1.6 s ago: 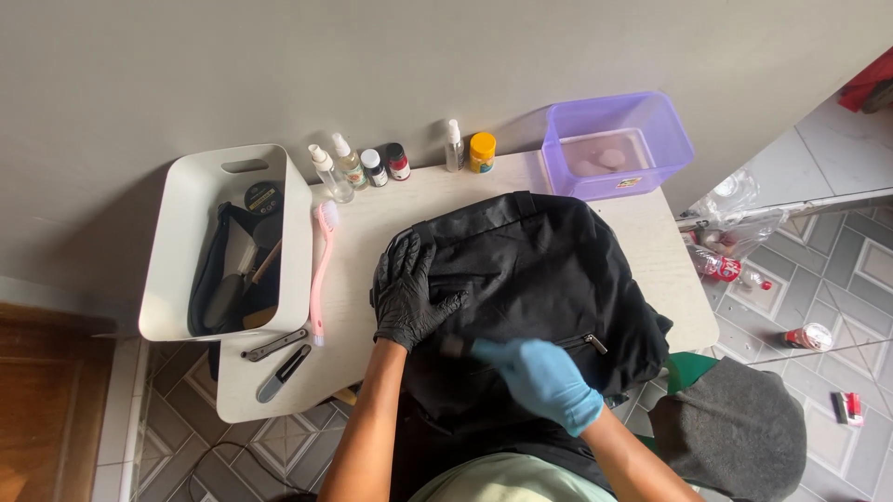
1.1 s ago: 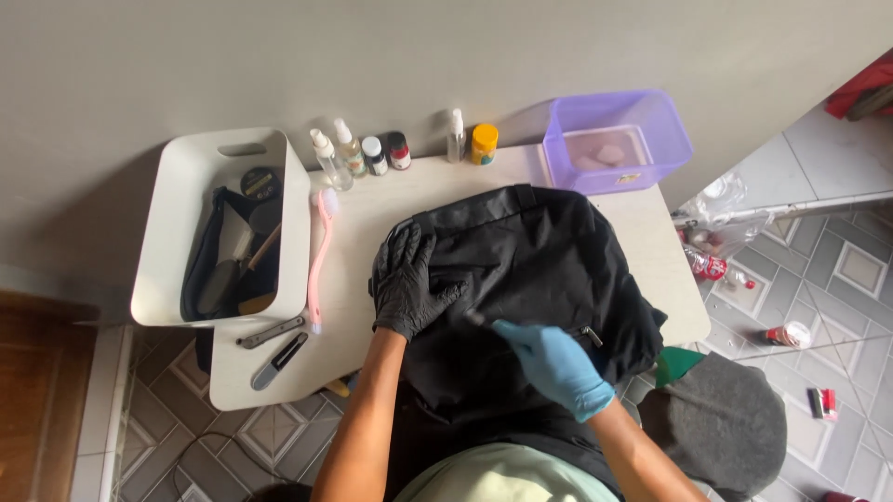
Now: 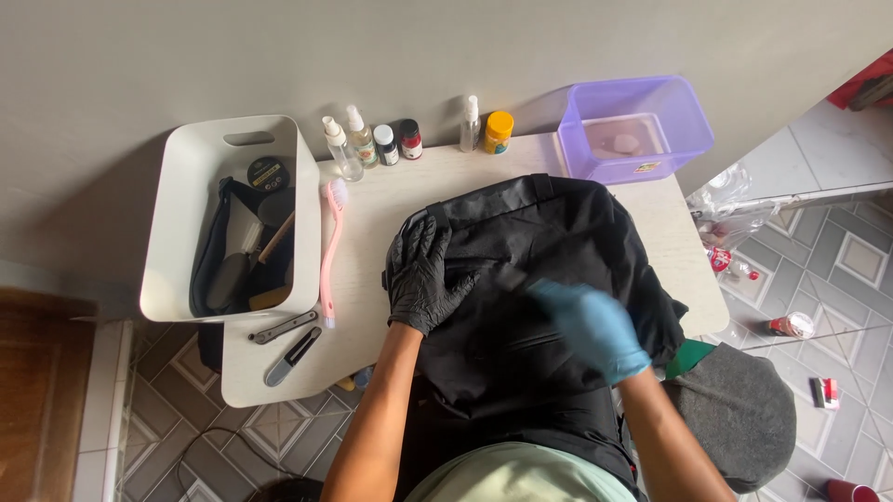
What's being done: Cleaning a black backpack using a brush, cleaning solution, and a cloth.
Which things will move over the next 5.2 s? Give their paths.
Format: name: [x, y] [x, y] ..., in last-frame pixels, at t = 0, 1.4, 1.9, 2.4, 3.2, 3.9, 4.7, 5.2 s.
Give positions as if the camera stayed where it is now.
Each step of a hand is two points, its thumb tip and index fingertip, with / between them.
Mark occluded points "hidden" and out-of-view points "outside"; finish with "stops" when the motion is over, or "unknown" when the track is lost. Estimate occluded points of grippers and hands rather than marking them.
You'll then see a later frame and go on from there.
clear toothbrush: [527, 286] [507, 312] [528, 296] [543, 280] [518, 298] [579, 238] [517, 303] [521, 295]
left hand: [476, 272]/[446, 214] [472, 272]/[448, 219] [471, 278]/[449, 226] [469, 278]/[448, 229] [471, 277]/[449, 229] [470, 277]/[448, 229] [466, 280]/[460, 273] [470, 273]/[471, 247]
right hand: [563, 299]/[544, 280] [536, 323]/[512, 306] [565, 311]/[555, 299] [556, 289]/[541, 273] [533, 314]/[523, 305] [587, 245]/[573, 233] [535, 314]/[523, 297] [538, 304]/[521, 293]

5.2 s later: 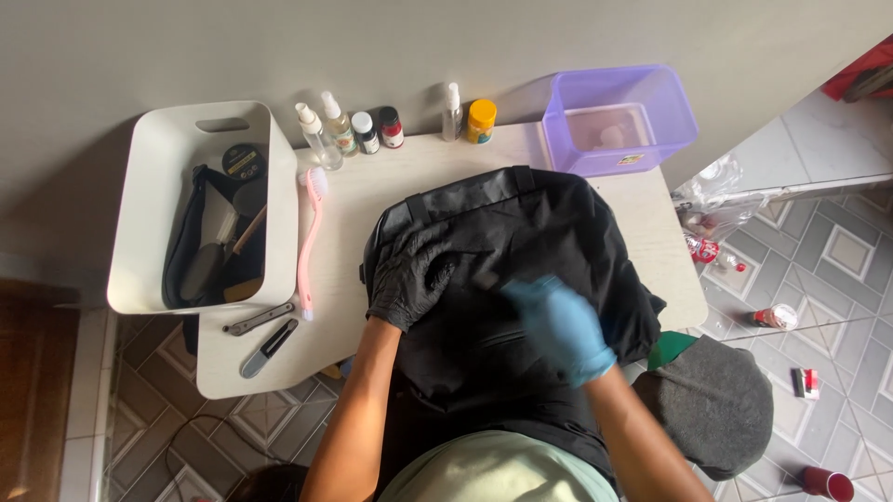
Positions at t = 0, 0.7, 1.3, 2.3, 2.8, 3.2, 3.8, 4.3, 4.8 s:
clear toothbrush: [502, 287] [589, 227] [542, 249] [542, 261] [500, 294] [524, 263] [483, 328] [496, 319] [490, 347]
left hand: [450, 265]/[452, 239] [444, 271]/[444, 267] [446, 270]/[440, 261] stops
right hand: [519, 297]/[503, 286] [604, 244]/[598, 227] [550, 261]/[544, 253] [557, 284]/[541, 272] [523, 309]/[502, 296] [536, 281]/[526, 275] [505, 333]/[484, 318] [519, 326]/[502, 313] [505, 349]/[489, 342]

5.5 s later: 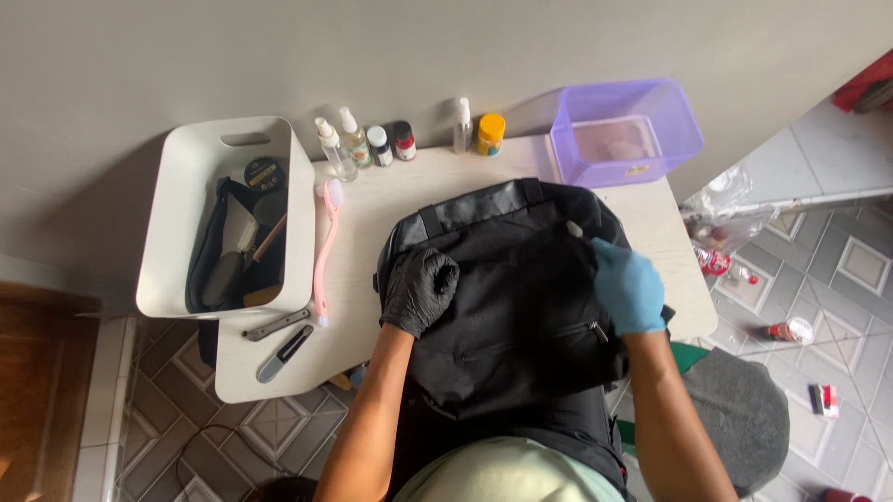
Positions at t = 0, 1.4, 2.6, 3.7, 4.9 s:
clear toothbrush: [589, 241] [490, 270] [500, 258] [453, 238] [459, 234]
grey cloth: [734, 421] [734, 421] [738, 416] [562, 293] [560, 292]
left hand: [458, 274]/[452, 263] [456, 267]/[448, 220] [461, 275]/[462, 267] [415, 240]/[419, 238] [427, 236]/[425, 228]
right hand: [604, 255]/[593, 244] [516, 301]/[505, 267] [692, 408]/[697, 412] [488, 287]/[485, 257] [499, 306]/[492, 276]

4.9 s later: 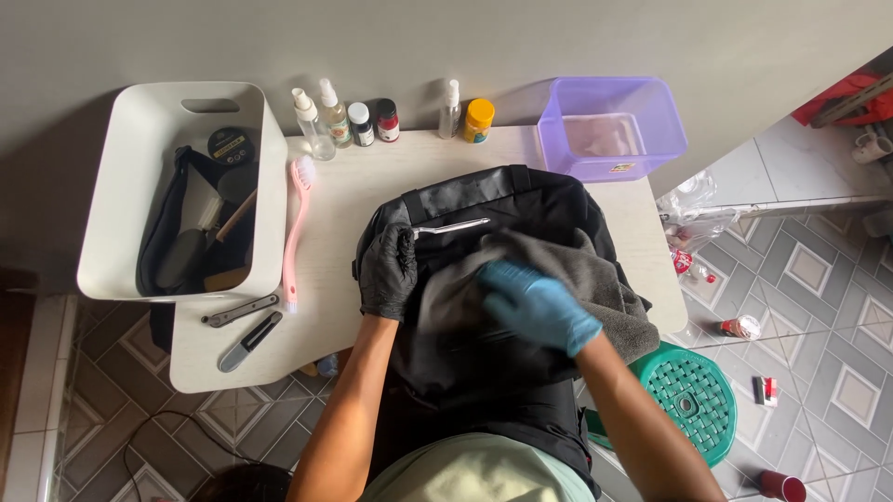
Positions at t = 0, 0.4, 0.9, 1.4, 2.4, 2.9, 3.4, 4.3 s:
clear toothbrush: [446, 227] [432, 229] [419, 220] [426, 222] [425, 215] [460, 237] [469, 251] [469, 251]
grey cloth: [544, 290] [536, 279] [515, 254] [516, 246] [515, 257] [603, 336] [736, 465] [714, 463]
left hand: [414, 228]/[410, 219] [388, 235]/[391, 229] [362, 233]/[379, 237] [367, 234]/[382, 239] [362, 230]/[380, 237] [421, 246]/[425, 240] [648, 357]/[647, 316] [783, 472]/[755, 460]
right hand: [483, 302]/[476, 271] [447, 299]/[427, 261] [428, 258]/[415, 225] [463, 235]/[456, 206] [435, 297]/[407, 261] [695, 383]/[699, 358] [746, 480]/[765, 457] [685, 461]/[685, 445]

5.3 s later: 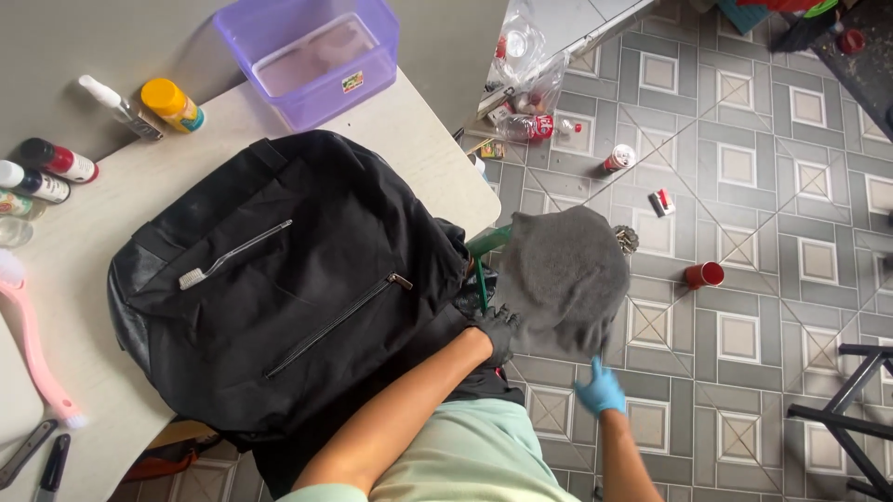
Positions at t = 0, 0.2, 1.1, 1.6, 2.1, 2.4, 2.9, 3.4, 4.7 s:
black backpack: [286, 286] [286, 286] [286, 286] [286, 286] [285, 286] [294, 280] [309, 252] [311, 250] [319, 244]
clear toothbrush: [237, 251] [237, 251] [237, 251] [237, 251] [226, 260] [232, 239] [418, 215] [416, 215] [406, 207]
grey cloth: [561, 279] [565, 273] [588, 263] stops
left hand: [513, 350]/[519, 310] [510, 346]/[515, 309] [209, 483]/[201, 490] [148, 450]/[123, 432] [202, 444]/[157, 433] [227, 423]/[197, 426] [165, 402]/[142, 410] [141, 380]/[91, 361] [128, 380]/[97, 373]
right hand: [577, 381]/[594, 358] [562, 373]/[583, 355] [402, 366]/[392, 347] [294, 322]/[266, 292] [249, 256]/[234, 241] [265, 244]/[250, 233] [422, 244]/[431, 239] [417, 238]/[429, 253] [418, 218]/[437, 241]

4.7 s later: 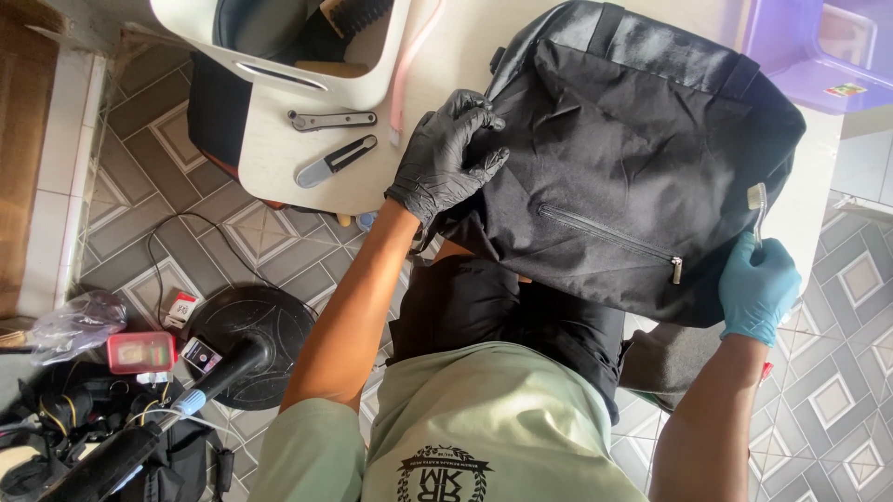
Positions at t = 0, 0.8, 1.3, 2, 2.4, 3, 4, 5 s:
black backpack: [625, 170] [621, 168] [604, 171] [592, 174] [597, 174] [602, 176] [640, 209] [613, 115]
clear toothbrush: [758, 220] [763, 218] [757, 217] [751, 220] [764, 222] [838, 271] outside outside
left hand: [503, 153]/[500, 127] [508, 147]/[507, 121] [515, 142]/[511, 115] [505, 134]/[519, 114] [510, 283]/[531, 207] [535, 238]/[542, 212] [569, 135]/[572, 120] outside
right hand: [752, 237]/[749, 270] [757, 236]/[751, 268] [752, 238]/[742, 251] [747, 239]/[738, 250] [760, 239]/[750, 265] [800, 268]/[772, 258] [855, 319]/[859, 326] [844, 149]/[848, 155]

